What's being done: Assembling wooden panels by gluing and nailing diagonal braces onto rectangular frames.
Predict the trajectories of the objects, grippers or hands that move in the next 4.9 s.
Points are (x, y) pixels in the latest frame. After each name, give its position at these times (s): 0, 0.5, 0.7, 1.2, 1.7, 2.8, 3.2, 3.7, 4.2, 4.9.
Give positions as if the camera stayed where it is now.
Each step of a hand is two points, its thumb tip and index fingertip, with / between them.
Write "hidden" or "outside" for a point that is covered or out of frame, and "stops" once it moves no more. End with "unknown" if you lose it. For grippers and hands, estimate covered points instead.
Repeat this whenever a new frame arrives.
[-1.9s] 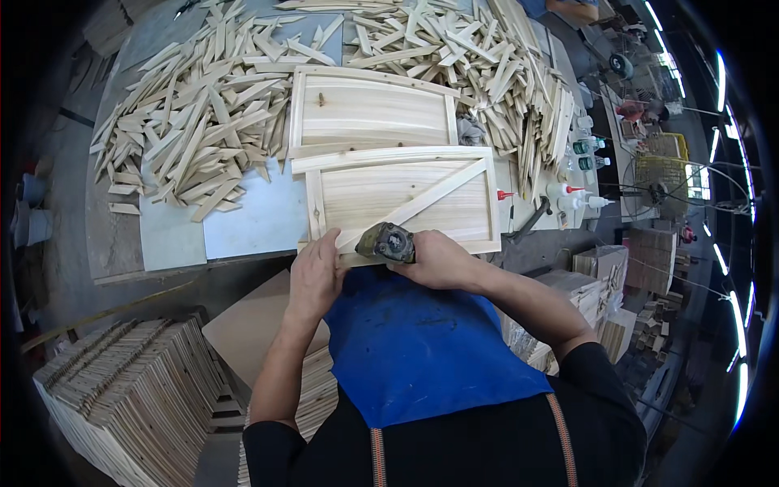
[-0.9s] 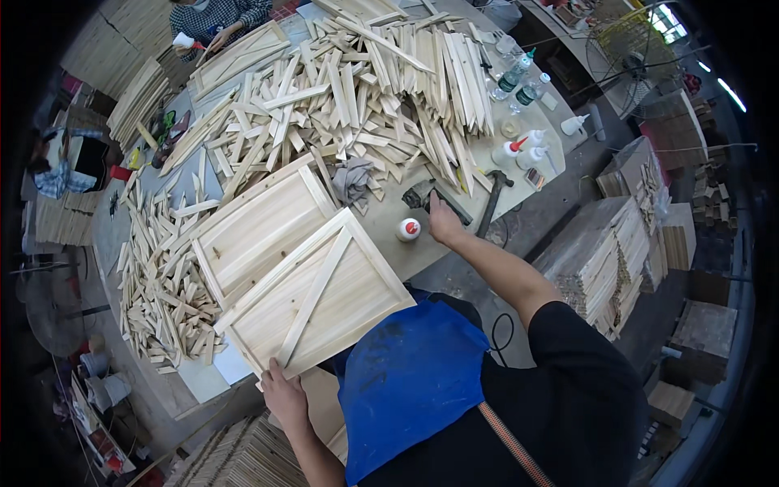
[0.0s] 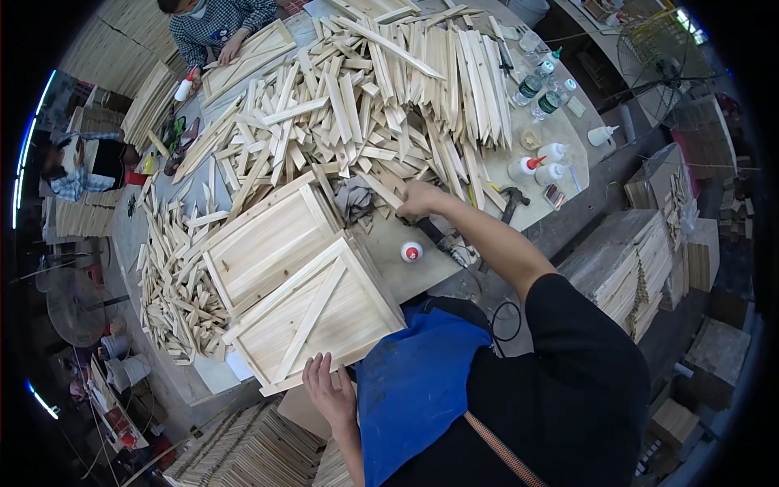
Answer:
white glue bottle with red nozzle: (411, 252) (411, 252) (411, 252) (408, 252) (418, 254) (320, 377) (320, 374) (346, 370) (360, 314) (404, 256)
short wooden brace strip: (381, 190) (371, 309) (374, 320) (351, 328) (357, 333) (302, 320) (300, 319) (311, 321) (322, 329) (346, 333)
left hand: (340, 369)/(327, 356) (350, 312)/(339, 289) (360, 333)/(362, 312) (346, 336)/(345, 320) (354, 342)/(353, 325) (292, 314)/(302, 298) (292, 314)/(301, 300) (302, 315)/(310, 302) (313, 324)/(323, 307) (334, 342)/(345, 332)
right hand: (403, 213)/(410, 209) (398, 324)/(401, 325) (392, 321)/(401, 326) (421, 239)/(403, 262) (420, 239)/(406, 253) (313, 389)/(319, 347) (322, 390)/(320, 343) (342, 382)/(350, 346) (346, 326)/(362, 291) (416, 244)/(396, 252)

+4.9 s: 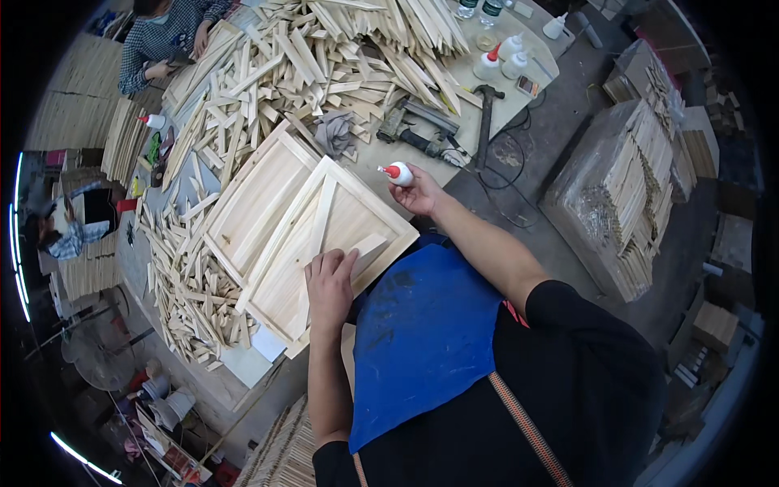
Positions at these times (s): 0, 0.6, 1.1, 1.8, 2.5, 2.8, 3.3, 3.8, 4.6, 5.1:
green pneumatic nail gun: (409, 128) (409, 128) (409, 128) (404, 127) (419, 209) (398, 235) (301, 278) (298, 266) (446, 153) (403, 129)
short wooden brace strip: hidden hidden hidden hidden hidden hidden hidden hidden (208, 299) (265, 281)
left hand: (345, 267)/(355, 253) (358, 260)/(369, 245) (362, 258)/(361, 239) (318, 279)/(304, 265) (322, 274)/(309, 261) (325, 271)/(312, 257) (330, 266)/(315, 254) (297, 291)/(288, 277) (202, 304)/(197, 302) (297, 277)/(294, 256)
right hand: (407, 160)/(390, 174) (395, 202)/(389, 208) (407, 196)/(401, 203) (419, 152)/(417, 129) (443, 219)/(453, 210) (435, 243)/(452, 235) (359, 267)/(371, 252) (372, 239)/(376, 221) (479, 161)/(486, 154) (428, 145)/(423, 124)

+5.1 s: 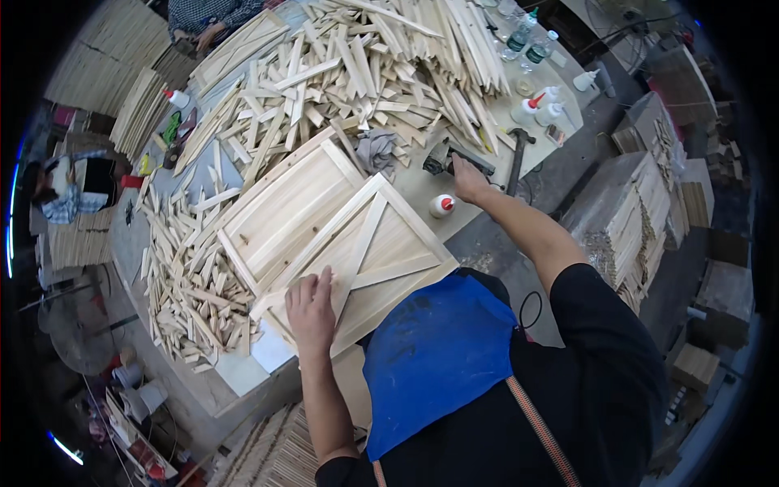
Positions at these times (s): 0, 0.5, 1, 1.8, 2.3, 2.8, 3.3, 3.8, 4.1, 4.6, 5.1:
white glue bottle with red nozzle: (442, 206) (442, 206) (445, 205) (454, 219) (386, 309) (351, 408) (364, 401) (370, 368) (418, 197) (448, 199) (443, 203)
short wooden brace strip: (292, 292) (310, 288) (314, 286) (277, 295) (310, 304) (328, 304) (337, 301) (350, 299) (347, 307) (315, 291) (307, 304)
left hand: (326, 292)/(327, 270) (304, 303)/(294, 300) (303, 273)/(311, 299) (284, 297)/(286, 289) (297, 282)/(320, 265) (307, 271)/(337, 263) (320, 267)/(352, 265) (329, 267)/(355, 262) (325, 273)/(353, 271) (318, 293)/(314, 276) (324, 299)/(319, 283)
right hand: (458, 177)/(456, 156) (465, 180)/(466, 188) (444, 184)/(433, 202) (462, 183)/(442, 202) (417, 243)/(401, 209) (386, 316)/(385, 252) (387, 324)/(389, 268) (380, 271)/(395, 221) (415, 156)/(424, 143) (450, 185)/(434, 190) (465, 205)/(443, 219)

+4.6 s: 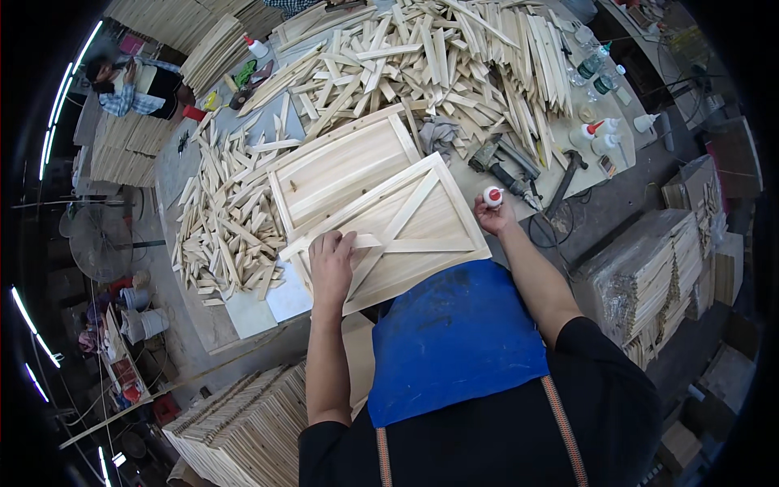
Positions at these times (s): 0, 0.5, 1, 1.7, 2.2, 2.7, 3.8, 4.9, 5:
short wooden brace strip: (351, 242) (333, 257) (328, 259) (304, 294) stops
short wooden brace strip: hidden hidden hidden hidden (273, 288) (272, 298) (373, 256) (338, 244) (338, 244)
left hand: (351, 251)/(352, 234) (355, 259)/(354, 243) (345, 262)/(342, 245) (303, 278)/(309, 278) (272, 286)/(263, 281) (276, 300)/(275, 301) (364, 267)/(366, 253) (352, 251)/(354, 235) (349, 250)/(351, 235)
right hand: (497, 190)/(482, 190) (507, 212)/(483, 220) (496, 215)/(474, 223) (518, 225)/(501, 234) (525, 241)/(508, 253) (547, 231)/(534, 235) (393, 255)/(384, 245) (506, 188)/(483, 198) (500, 183)/(479, 192)

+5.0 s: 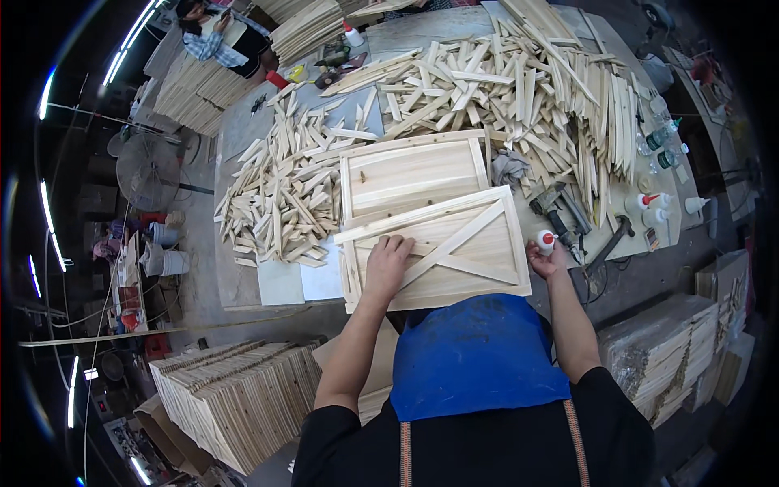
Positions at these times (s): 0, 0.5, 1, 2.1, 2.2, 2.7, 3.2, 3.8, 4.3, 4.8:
white glue bottle with red nozzle: (545, 241) (569, 243) (534, 257) (469, 309) (472, 305) (542, 237) (548, 247) stops
short wooden brace strip: (396, 246) (391, 242) (429, 248) (440, 257) (441, 258) (450, 269) (399, 264) (399, 252) (392, 251) (393, 249)
left hand: (404, 254)/(410, 241) (388, 239)/(381, 221) (423, 224)/(441, 225) (435, 232)/(450, 225) (438, 233)/(452, 226) (447, 249)/(464, 239) (394, 263)/(405, 247) (399, 260)/(410, 246) (408, 259)/(417, 247) (400, 259)/(411, 248)
right hand: (555, 233)/(533, 236) (581, 240)/(564, 233) (529, 256)/(522, 214) (468, 306)/(493, 272) (470, 301)/(496, 268) (525, 222)/(551, 206) (552, 239)/(539, 239) (550, 258)/(529, 260) (557, 247)/(539, 249) (545, 251)/(534, 253)

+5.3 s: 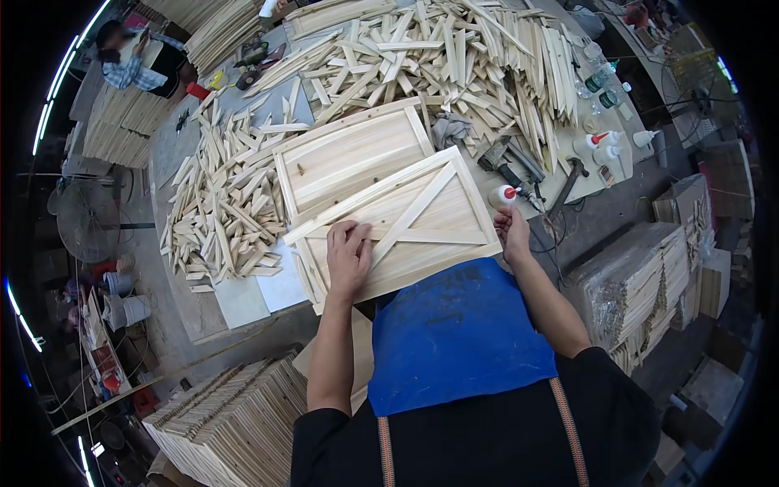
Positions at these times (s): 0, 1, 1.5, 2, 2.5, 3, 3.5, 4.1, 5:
green pneumatic nail gun: (506, 162) (500, 160) (565, 153) (412, 224) (407, 226) (405, 224) (425, 221) (384, 224) (361, 209)
left hand: (366, 241)/(367, 228) (365, 251)/(365, 230) (308, 249)/(306, 220) (314, 243)/(311, 217) (318, 241)/(313, 216) (332, 241)/(341, 220) (361, 243)/(369, 220) (315, 237)/(312, 216) (319, 239)/(311, 216)
right hand: (511, 204)/(497, 208) (505, 181)/(508, 159) (559, 164)/(566, 169) (419, 244)/(430, 239) (415, 243)/(424, 233) (412, 243)/(425, 233) (432, 241)/(441, 232) (389, 245)/(401, 236) (366, 232)/(377, 222)

